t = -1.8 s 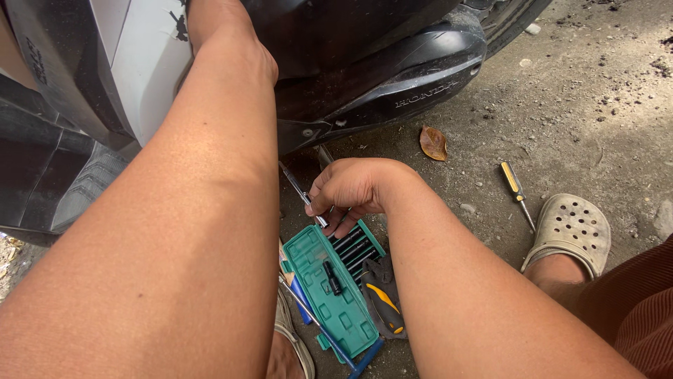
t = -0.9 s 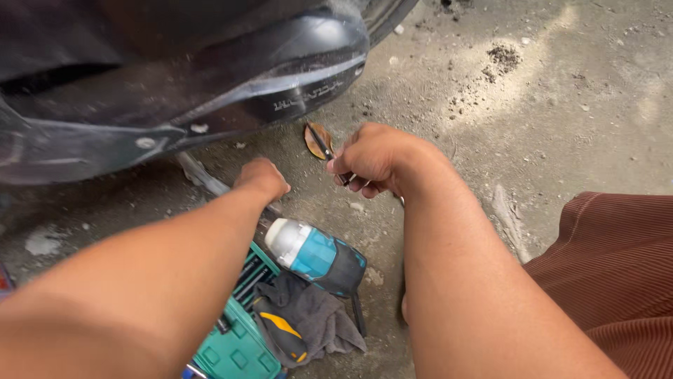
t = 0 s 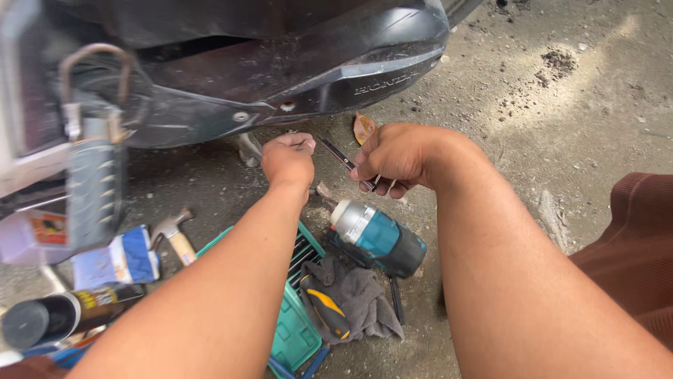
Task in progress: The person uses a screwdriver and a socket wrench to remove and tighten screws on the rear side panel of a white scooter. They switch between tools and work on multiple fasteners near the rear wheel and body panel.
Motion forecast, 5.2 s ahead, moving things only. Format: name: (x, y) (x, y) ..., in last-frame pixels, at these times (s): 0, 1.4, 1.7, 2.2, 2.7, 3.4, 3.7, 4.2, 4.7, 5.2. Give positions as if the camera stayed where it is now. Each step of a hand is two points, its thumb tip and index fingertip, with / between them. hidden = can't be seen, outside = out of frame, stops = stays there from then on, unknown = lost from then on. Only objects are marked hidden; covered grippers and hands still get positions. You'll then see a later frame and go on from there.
chrome socket with screwdriver bit: (349, 165) (271, 173) (262, 164) (252, 170) (186, 138) (158, 146) (152, 143) (153, 134) (151, 132) (128, 120)
left hand: (313, 145)/(313, 142) (176, 95)/(202, 82) (159, 95)/(189, 77) (158, 97)/(194, 83) (93, 23)/(143, 34) (105, 63)/(112, 46) (94, 50)/(104, 53) (88, 41)/(113, 50) (113, 61)/(131, 66) (103, 74)/(96, 53)
right hand: (353, 178)/(358, 182) (295, 200)/(295, 199) (294, 191)/(291, 194) (270, 182)/(265, 200) (205, 160)/(201, 179) (168, 191)/(161, 174) (170, 197)/(161, 177) (178, 185)/(174, 163) (152, 161)/(154, 154) (124, 146)/(124, 140)

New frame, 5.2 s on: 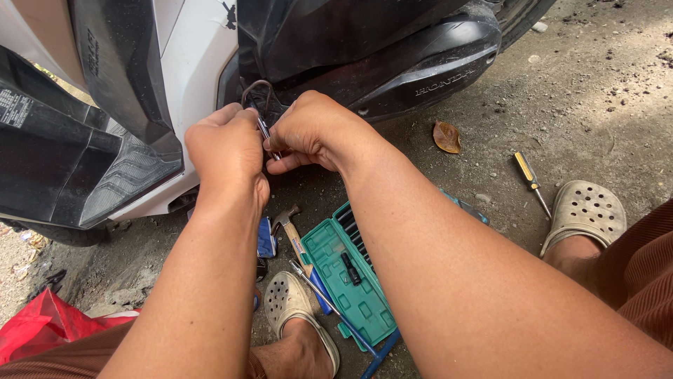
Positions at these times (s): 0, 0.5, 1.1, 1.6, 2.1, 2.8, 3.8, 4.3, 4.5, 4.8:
left hand: (254, 108)/(251, 99) (249, 122)/(242, 105) (249, 121)/(244, 105) (250, 120)/(248, 104) (250, 118)/(251, 104) (248, 123)/(246, 113) (264, 103)/(268, 116) (253, 101)/(253, 117) (260, 100)/(261, 120) (256, 102)/(252, 115)
right hand: (263, 145)/(263, 143) (259, 140)/(260, 138) (258, 136)/(259, 136) (258, 135)/(259, 135) (256, 136)/(257, 134) (259, 127)/(255, 129) (260, 127)/(255, 127) (253, 139)/(246, 138) (257, 125)/(245, 130) (251, 139)/(250, 134)

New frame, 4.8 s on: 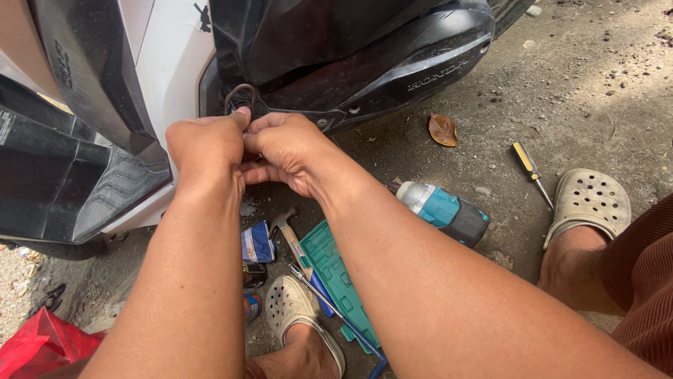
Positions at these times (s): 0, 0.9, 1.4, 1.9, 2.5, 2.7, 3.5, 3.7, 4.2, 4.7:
left hand: (243, 106)/(240, 119) (252, 113)/(253, 126) (251, 112)/(251, 124) (248, 107)/(250, 124) (248, 102)/(255, 127) (246, 104)/(253, 127) (243, 110)/(235, 121) (301, 57)/(234, 47) outside/(237, 26) outside/(231, 29)
right hand: (240, 144)/(240, 139) (244, 147)/(242, 145) (244, 146)/(242, 144) (249, 138)/(244, 137) (252, 134)/(245, 140) (249, 133)/(238, 144) (252, 144)/(253, 143) (254, 137)/(248, 138) (249, 154)/(254, 144) (260, 152)/(264, 134)

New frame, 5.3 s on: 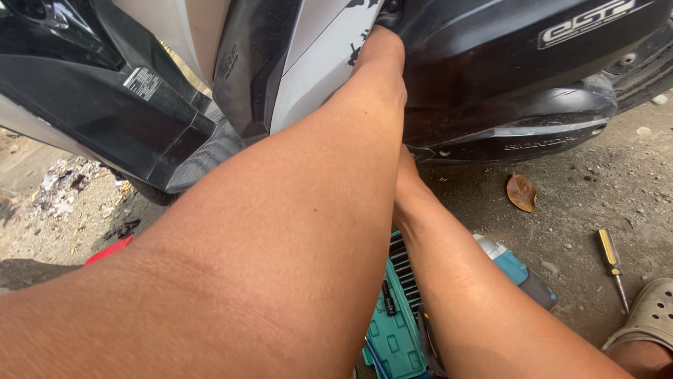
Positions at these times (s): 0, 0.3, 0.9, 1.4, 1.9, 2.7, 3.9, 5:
left hand: outside/(357, 45) outside/(358, 44) (367, 23)/(355, 64) (369, 27)/(357, 63) (369, 28)/(359, 63) (370, 33)/(362, 62) (365, 47)/(363, 66) (380, 51)/(364, 76)
right hand: (363, 139)/(350, 154) (361, 147)/(349, 162) (348, 152)/(349, 153) (355, 149)/(346, 152) (363, 141)/(347, 149) (356, 156)/(352, 170) (356, 146)/(343, 152) (344, 146)/(342, 147)

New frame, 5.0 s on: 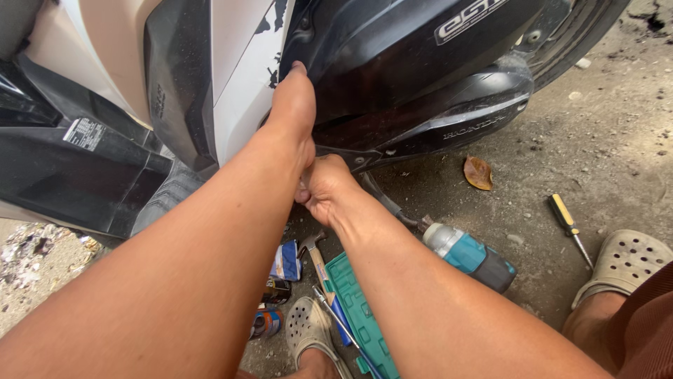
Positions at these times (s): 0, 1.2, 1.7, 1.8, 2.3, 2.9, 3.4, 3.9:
chrome socket with screwdriver bit: hidden hidden hidden hidden hidden (292, 157) (288, 176) (289, 171)
left hand: (298, 69)/(295, 92) (310, 114)/(293, 101) (314, 114)/(294, 107) (313, 116)/(292, 106) (323, 123)/(268, 85) (281, 142)/(290, 161) (278, 142)/(280, 151) (285, 146)/(290, 153)
right hand: (288, 163)/(286, 165) (286, 168)/(281, 163) (281, 166)/(287, 163) (278, 168)/(284, 162) (287, 156)/(284, 151) (294, 143)/(283, 154) (286, 161)/(280, 173) (284, 155)/(279, 164)

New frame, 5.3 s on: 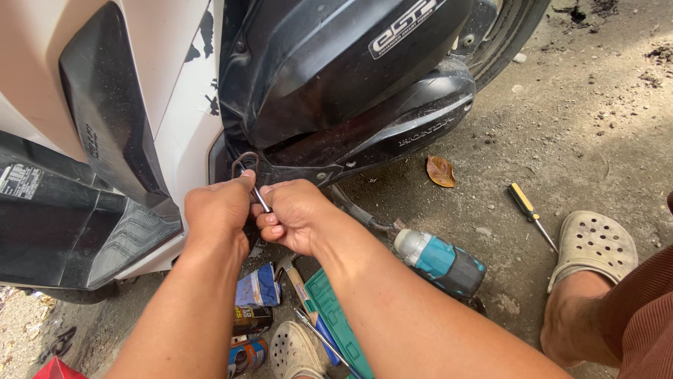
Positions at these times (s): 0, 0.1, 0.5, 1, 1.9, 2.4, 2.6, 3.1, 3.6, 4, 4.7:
left hand: (251, 171)/(254, 185) (250, 173)/(254, 186) (251, 169)/(260, 181) (242, 169)/(231, 174) (261, 189)/(263, 195) (259, 181)/(259, 190) (262, 182)/(259, 194) (262, 194)/(266, 202) (262, 187)/(262, 202) (263, 187)/(263, 204) (266, 192)/(269, 211)
right hand: (258, 184)/(249, 196) (259, 185)/(255, 206) (260, 189)/(254, 197) (251, 192)/(241, 203) (259, 190)/(256, 182) (251, 154)/(252, 159) (238, 152)/(237, 157) (241, 146)/(232, 149) (240, 148)/(232, 158) (242, 153)/(227, 147) (240, 138)/(235, 153)

